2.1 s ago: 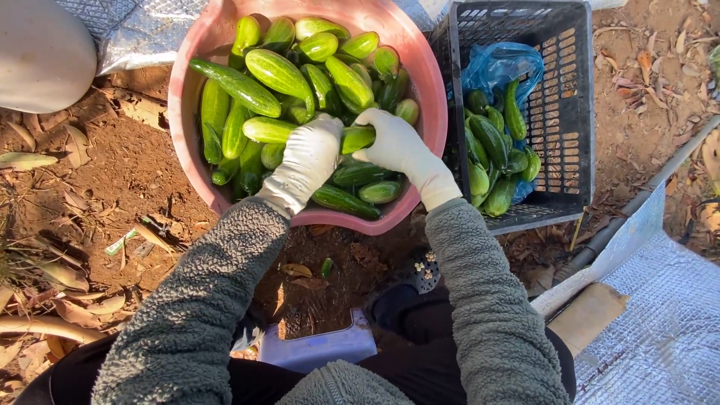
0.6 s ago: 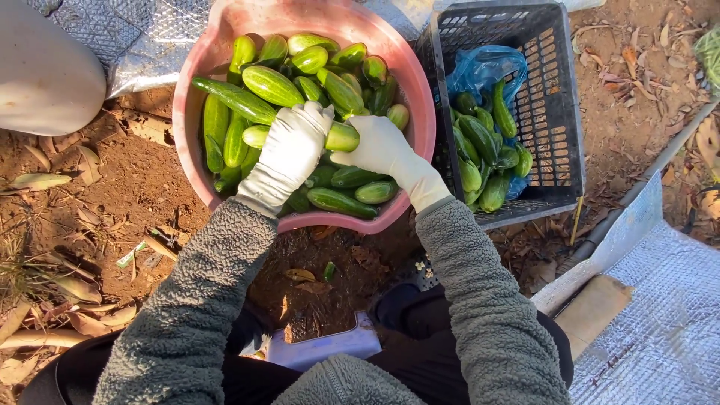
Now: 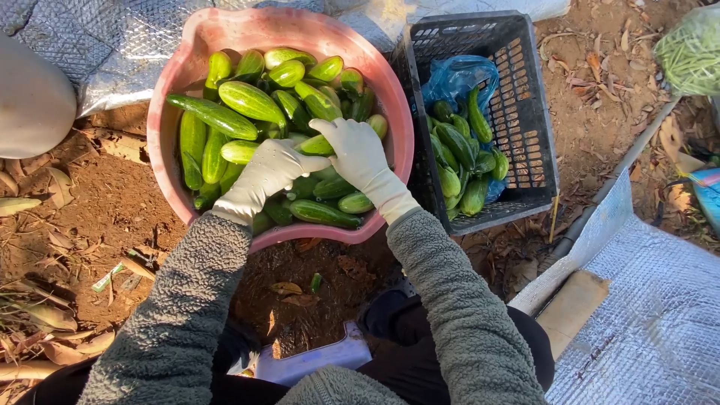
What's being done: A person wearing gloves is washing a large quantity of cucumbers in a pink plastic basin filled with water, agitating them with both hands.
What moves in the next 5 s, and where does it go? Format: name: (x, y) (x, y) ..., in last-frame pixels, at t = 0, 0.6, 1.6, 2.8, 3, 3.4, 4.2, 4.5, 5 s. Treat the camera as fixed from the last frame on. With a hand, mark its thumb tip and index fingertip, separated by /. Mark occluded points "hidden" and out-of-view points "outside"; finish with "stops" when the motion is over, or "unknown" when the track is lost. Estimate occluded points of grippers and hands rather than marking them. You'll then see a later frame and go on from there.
plump green cucumber: (321, 144) (468, 117) (444, 124) stops
long dark green cucumber: (338, 187) (338, 187) (331, 181) (348, 100) stops
short striped cucumber: hidden hidden hidden (344, 160) (341, 151) (366, 98) (375, 95) stops
left hand: (332, 163)/(314, 163) (309, 173)/(301, 161) (305, 188)/(305, 187) (305, 173)/(309, 167) (310, 179)/(309, 170) (316, 188)/(313, 173) (316, 189)/(310, 179) (307, 175)/(312, 174) (305, 169)/(311, 171)
right hand: (330, 154)/(313, 120) (447, 131)/(463, 139) (341, 190)/(339, 171) (342, 177)/(337, 159) (355, 159)/(348, 135) (366, 116)/(369, 92) (334, 192)/(324, 175) (322, 192)/(323, 177) (328, 192)/(328, 174)

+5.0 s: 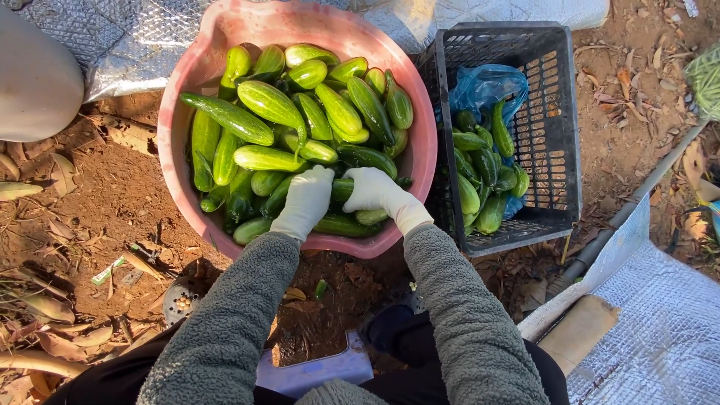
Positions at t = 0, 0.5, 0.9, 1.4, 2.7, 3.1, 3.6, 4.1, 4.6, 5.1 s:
left hand: (320, 179)/(325, 182) (329, 194)/(323, 191) (318, 190)/(325, 171) (315, 189)/(318, 169) (323, 198)/(326, 183) (325, 197)/(328, 176) (327, 204)/(322, 174) (326, 190)/(327, 181) (324, 184)/(331, 178) (328, 195)/(337, 184)
right hand: (343, 208)/(343, 186) (352, 201)/(341, 179) (345, 208)/(350, 188) (344, 203)/(343, 177) (348, 202)/(357, 180) (347, 199)/(354, 185) (344, 204)/(353, 183) (353, 203)/(355, 188) (348, 204)/(351, 185) (352, 210)/(357, 200)

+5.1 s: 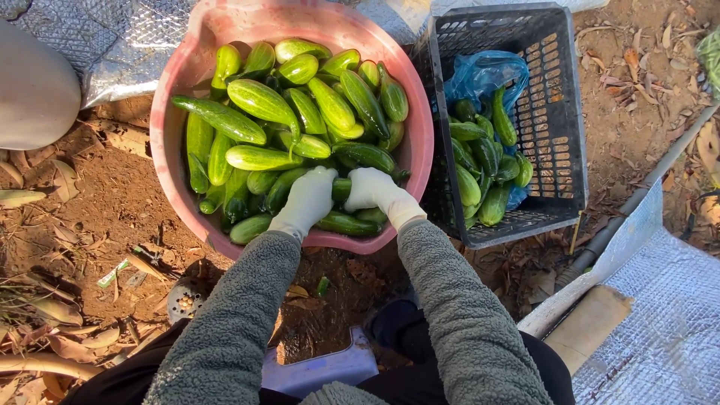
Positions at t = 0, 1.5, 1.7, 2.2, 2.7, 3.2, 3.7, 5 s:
thick striped cucumber: (341, 189) (339, 191) (342, 187) (340, 180) (334, 191) (346, 168) (340, 183) (336, 172)
left hand: (324, 193)/(332, 181) (332, 203)/(333, 174) (322, 185)/(333, 171) (321, 176)/(319, 174) (316, 191)/(316, 189) (316, 157)/(330, 120) (335, 201)/(328, 178) (336, 196)/(326, 186)
right hand: (347, 207)/(353, 197) (349, 205)/(352, 193) (341, 210)/(342, 191) (333, 195)/(340, 175) (346, 203)/(343, 187) (341, 172)/(342, 180) (331, 205)/(333, 175) (352, 171)/(334, 151)

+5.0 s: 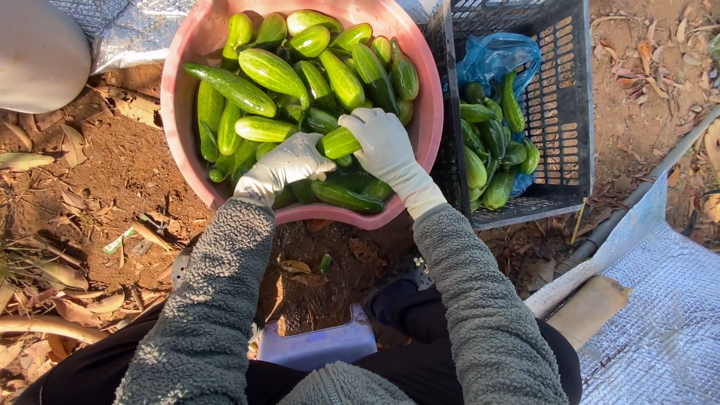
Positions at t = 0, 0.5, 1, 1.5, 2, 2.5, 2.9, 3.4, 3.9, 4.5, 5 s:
thick striped cucumber: (342, 142) (342, 167) (344, 142) (348, 148) (341, 160) (344, 143) (349, 149) (343, 164) (341, 142) (498, 102) (483, 136)
left hand: (341, 165)/(331, 156) (327, 171)/(330, 150) (347, 163)/(342, 156) (338, 156)/(332, 139) (323, 163)/(327, 146) (354, 166)/(343, 155) (345, 162)/(339, 156) (334, 174)/(333, 143) (345, 168)/(336, 169) (342, 149)/(337, 153) (327, 147)/(325, 149)
right hand: (358, 142)/(341, 120) (352, 178)/(355, 163) (350, 130)/(336, 117) (352, 167)/(358, 141) (352, 172)/(352, 158) (354, 133)/(332, 116) (354, 161)/(348, 137) (355, 175)/(355, 158) (341, 132)/(326, 110) (473, 106)/(508, 103) (455, 92)/(452, 85)

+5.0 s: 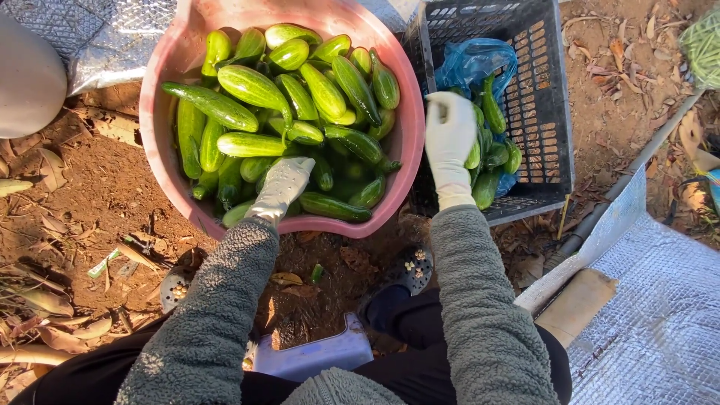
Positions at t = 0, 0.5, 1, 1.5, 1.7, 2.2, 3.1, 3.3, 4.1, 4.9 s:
small green cucumber: hidden (320, 173) (320, 168) (331, 178) (332, 177) (332, 175) (325, 168) (323, 167) (323, 175) (329, 159)
left hand: (312, 159)/(310, 161) (315, 160)/(311, 160) (331, 185)/(322, 163) (316, 178)/(316, 168) (319, 186)/(319, 173) (312, 173)/(319, 169) (308, 161)/(309, 165) (312, 183)/(312, 176) (322, 184)/(317, 163) (321, 166)/(319, 140)
right hand: (434, 100)/(431, 94) (312, 174)/(328, 162) (339, 170)/(325, 146) (346, 176)/(349, 181) (344, 181)/(349, 178) (344, 175)/(347, 177) (328, 183)/(331, 174) (346, 161)/(340, 157) (338, 179)/(332, 168) (330, 174)/(328, 146)

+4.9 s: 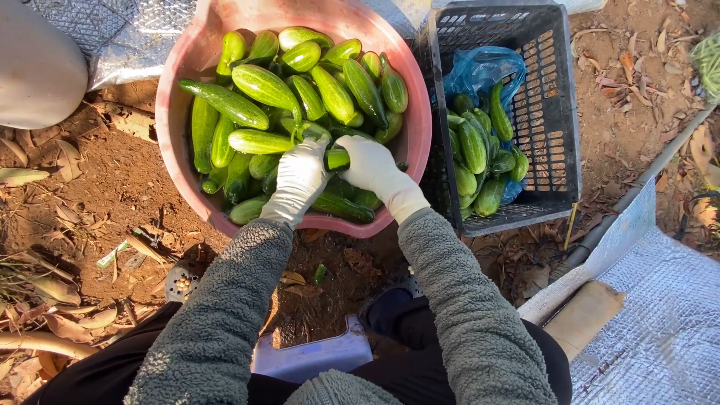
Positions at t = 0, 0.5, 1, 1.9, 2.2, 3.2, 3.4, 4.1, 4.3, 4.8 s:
small green cucumber: (336, 159) (336, 175) (331, 158) (332, 170) (335, 175) (336, 161) (334, 173) (332, 166) (338, 160) (336, 161)
left hand: (329, 165)/(327, 139) (332, 186)/(330, 157) (328, 170)/(324, 159) (327, 175)/(326, 152) (326, 180)/(330, 158) (328, 173)/(322, 140) (331, 181)/(324, 155) (344, 186)/(332, 169) (318, 154)/(320, 158) (323, 169)/(325, 145)
right hand: (337, 173)/(336, 145) (341, 184)/(343, 174) (343, 163)/(345, 154) (337, 181)/(337, 166) (342, 184)/(341, 171) (319, 175)/(333, 157) (329, 186)/(337, 168) (347, 165)/(339, 152) (342, 165)/(354, 159) (336, 183)/(328, 140)

